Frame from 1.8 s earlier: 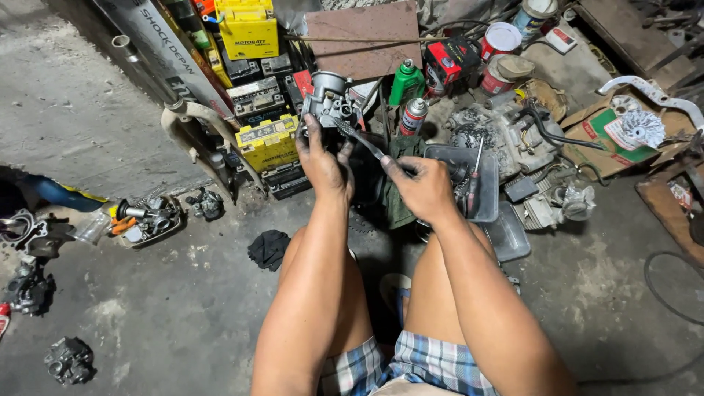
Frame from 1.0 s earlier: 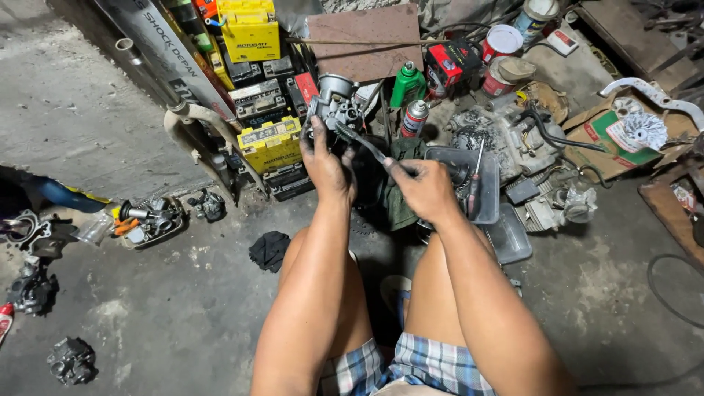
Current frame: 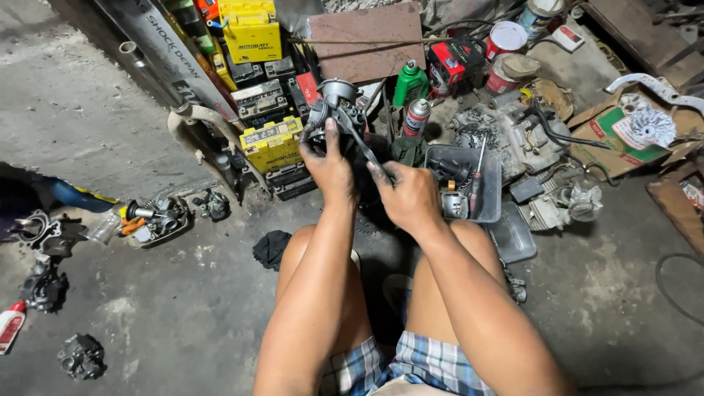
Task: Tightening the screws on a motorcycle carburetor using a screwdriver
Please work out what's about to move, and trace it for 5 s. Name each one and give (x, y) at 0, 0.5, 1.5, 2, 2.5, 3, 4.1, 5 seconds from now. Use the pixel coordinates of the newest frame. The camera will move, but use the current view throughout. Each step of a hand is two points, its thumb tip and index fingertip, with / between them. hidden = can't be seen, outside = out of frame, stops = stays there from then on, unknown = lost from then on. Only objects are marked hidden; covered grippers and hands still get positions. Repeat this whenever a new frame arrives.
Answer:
silver metal carburetor: (333, 110) (339, 110) (350, 111) (342, 117) (333, 112) (337, 118) (320, 121) (318, 116)
small wire brush: (363, 146) (370, 143) (387, 136) (387, 139) (376, 135) (379, 139) (376, 146) (375, 146)
left hand: (329, 118)/(312, 125) (345, 121)/(317, 122) (326, 118)/(318, 123) (312, 111)/(313, 113) (305, 108)/(299, 109) (315, 113)/(315, 115) (289, 118)/(309, 120) (285, 122)/(304, 126)
right hand: (377, 168)/(380, 179) (381, 169)/(386, 186) (392, 163)/(391, 168) (399, 146)/(395, 156) (398, 153)/(397, 163) (396, 151)/(395, 166) (394, 156)/(391, 160) (392, 158)/(389, 166)

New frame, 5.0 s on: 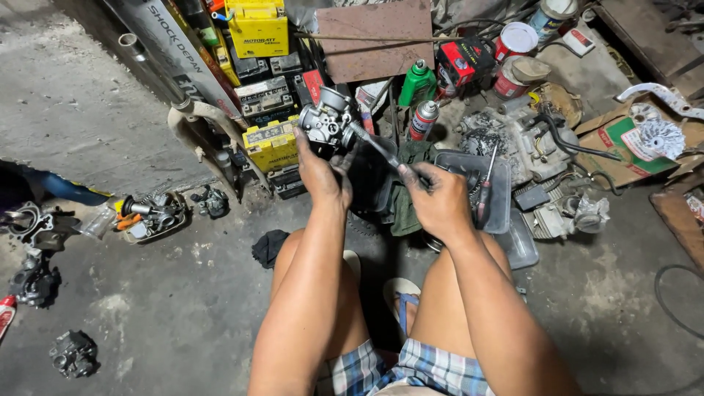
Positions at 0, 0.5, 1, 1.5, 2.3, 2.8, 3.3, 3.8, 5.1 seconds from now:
silver metal carburetor: (328, 121) (329, 121) (329, 121) (336, 121) (345, 116) (345, 118) (346, 120) (341, 124) (359, 119)
small wire brush: (387, 155) (387, 156) (393, 154) (400, 141) (400, 146) (400, 149) stops
left hand: (294, 127)/(312, 130) (297, 126)/(314, 129) (295, 121)/(311, 126) (303, 119)/(316, 124) (328, 125)/(317, 124) (333, 126)/(314, 124) (316, 121)/(317, 126) (307, 120)/(333, 126) (365, 136)/(354, 128)
right hand: (405, 169)/(401, 176) (401, 171)/(403, 181) (407, 171)/(409, 180) (419, 160)/(416, 174) (417, 164)/(415, 177) (414, 166)/(415, 178) (415, 160)/(413, 169) (420, 164)/(420, 165) (415, 161)/(414, 165)

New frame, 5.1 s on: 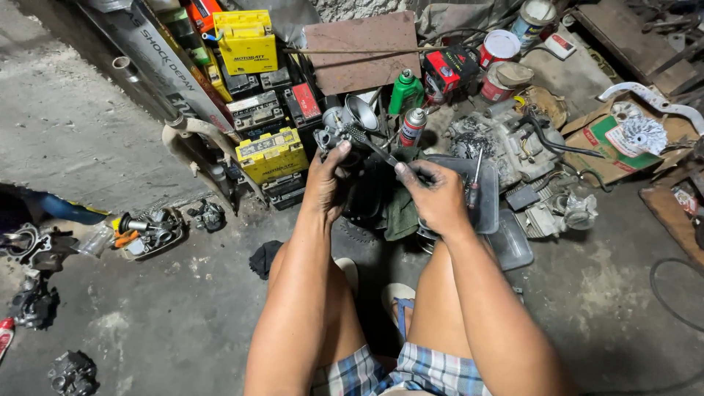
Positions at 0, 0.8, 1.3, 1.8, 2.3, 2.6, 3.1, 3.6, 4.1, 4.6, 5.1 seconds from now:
silver metal carburetor: (345, 128) (359, 133) (355, 138) (340, 137) (337, 138) (338, 139) (335, 138) (325, 137) (320, 136) (333, 137) (331, 137)
left hand: (351, 144)/(341, 137) (340, 134)/(351, 150) (335, 126)/(349, 134) (321, 131)/(333, 140) (322, 130)/(339, 148) (329, 130)/(333, 147) (323, 134)/(331, 151) (310, 142)/(315, 154) (297, 136)/(313, 142) (332, 139)/(319, 144) (323, 143)/(312, 147)
right hand: (401, 166)/(401, 170) (398, 164)/(395, 170) (400, 166)/(398, 173) (400, 171)/(403, 180) (400, 171)/(403, 181) (400, 168)/(404, 179) (401, 166)/(405, 174) (399, 169)/(403, 179) (408, 166)/(411, 177) (388, 171)/(388, 182) (404, 166)/(405, 178)

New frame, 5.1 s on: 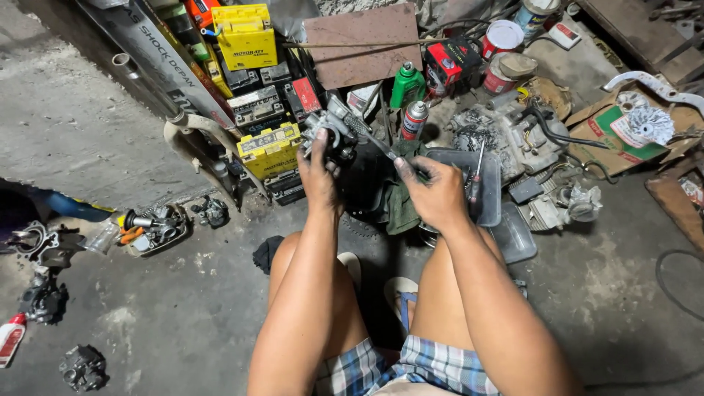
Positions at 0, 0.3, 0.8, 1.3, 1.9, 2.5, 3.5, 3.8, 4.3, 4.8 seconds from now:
silver metal carburetor: (330, 132) (331, 133) (343, 137) (344, 138) (341, 133) (337, 132) (341, 130) (351, 134) (349, 137) (330, 130)
small wire brush: (385, 150) (389, 148) (393, 144) (394, 140) (395, 145) (394, 148) (395, 147) (399, 144) (400, 144) (392, 150)
left hand: (322, 138)/(311, 142) (333, 139)/(314, 142) (370, 151)/(318, 128) (373, 150)/(321, 131) (370, 149)/(314, 127) (363, 149)/(305, 126) (367, 154)/(309, 121) (375, 162)/(318, 119) (369, 165)/(319, 121) (357, 150)/(298, 128)

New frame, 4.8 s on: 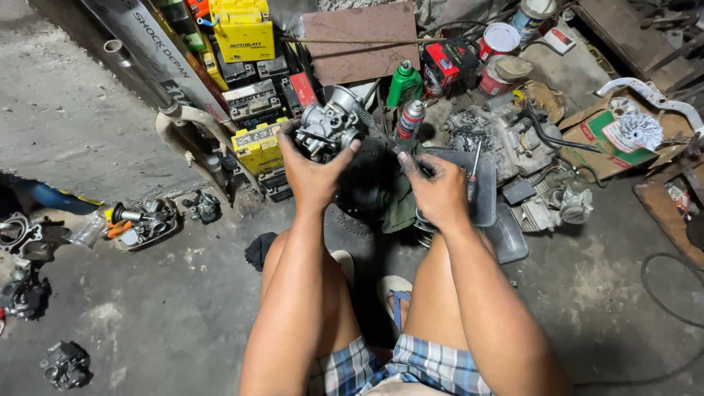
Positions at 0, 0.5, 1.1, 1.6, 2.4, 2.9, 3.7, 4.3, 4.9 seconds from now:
silver metal carburetor: (330, 123) (325, 127) (314, 130) (332, 133) (330, 132) (325, 135) (325, 139) (334, 139) (325, 140)
small wire brush: (392, 146) (387, 148) (397, 143) (380, 153) (388, 149) (385, 152) (375, 159) (381, 160) (375, 167)
left hand: (357, 144)/(298, 120) (316, 126)/(311, 133) (276, 119)/(318, 124) (296, 122)/(345, 136) (296, 124)/(342, 144) (288, 131)/(336, 147) (282, 113)/(348, 138) (299, 127)/(352, 153) (290, 132)/(341, 155)
right hand: (408, 155)/(408, 167) (405, 157)/(407, 166) (419, 155)/(417, 161) (395, 160)/(396, 163) (405, 155)/(410, 159) (402, 161)/(405, 164) (389, 169)/(397, 174) (399, 168)/(408, 176) (389, 176)/(401, 178)

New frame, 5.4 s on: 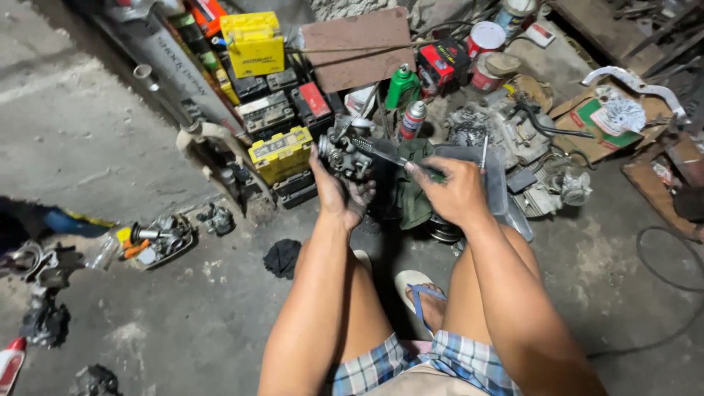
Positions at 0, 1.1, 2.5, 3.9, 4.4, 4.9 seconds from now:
silver metal carburetor: (345, 150) (362, 149) (389, 153) (367, 149) (372, 150) (377, 147)
small wire brush: (397, 160) (420, 168) (434, 166) (430, 160) (432, 164) (405, 176)
left hand: (311, 143)/(362, 159) (328, 149)/(380, 161) (353, 144)/(406, 158) (329, 152)/(382, 159) (338, 145)/(382, 152) (376, 144)/(377, 142)
right hand: (414, 168)/(422, 166) (436, 176)/(438, 180) (443, 171)/(442, 185) (447, 167)/(449, 171) (444, 184)/(444, 174) (417, 190)/(419, 176)

